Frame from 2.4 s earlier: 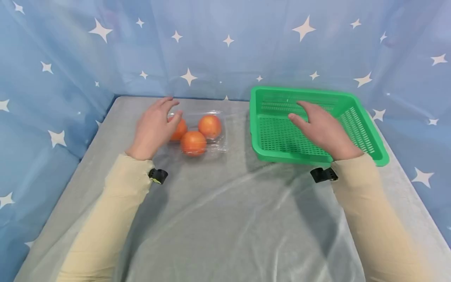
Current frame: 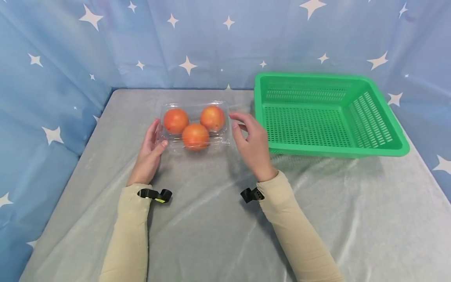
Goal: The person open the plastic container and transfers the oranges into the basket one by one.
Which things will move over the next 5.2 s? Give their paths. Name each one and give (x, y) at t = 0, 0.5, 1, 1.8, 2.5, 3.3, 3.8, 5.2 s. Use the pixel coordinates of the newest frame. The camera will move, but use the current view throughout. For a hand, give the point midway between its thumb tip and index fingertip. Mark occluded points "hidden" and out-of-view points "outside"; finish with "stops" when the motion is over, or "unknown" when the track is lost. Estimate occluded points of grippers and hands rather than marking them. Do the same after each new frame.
right hand: (238, 120) (229, 124) (229, 127) (230, 131) stops

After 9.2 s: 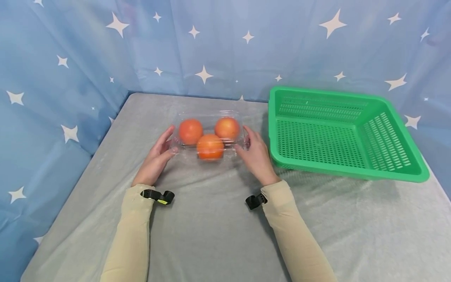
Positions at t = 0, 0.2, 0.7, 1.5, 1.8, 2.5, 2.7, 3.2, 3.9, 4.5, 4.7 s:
clear plastic clamshell container: (209, 137) (209, 138) (207, 138) (205, 144) (205, 144) (206, 145) (206, 147) stops
right hand: (245, 135) (245, 134) (244, 134) (247, 141) (248, 142) (248, 137) (246, 137) (246, 140) (245, 146) stops

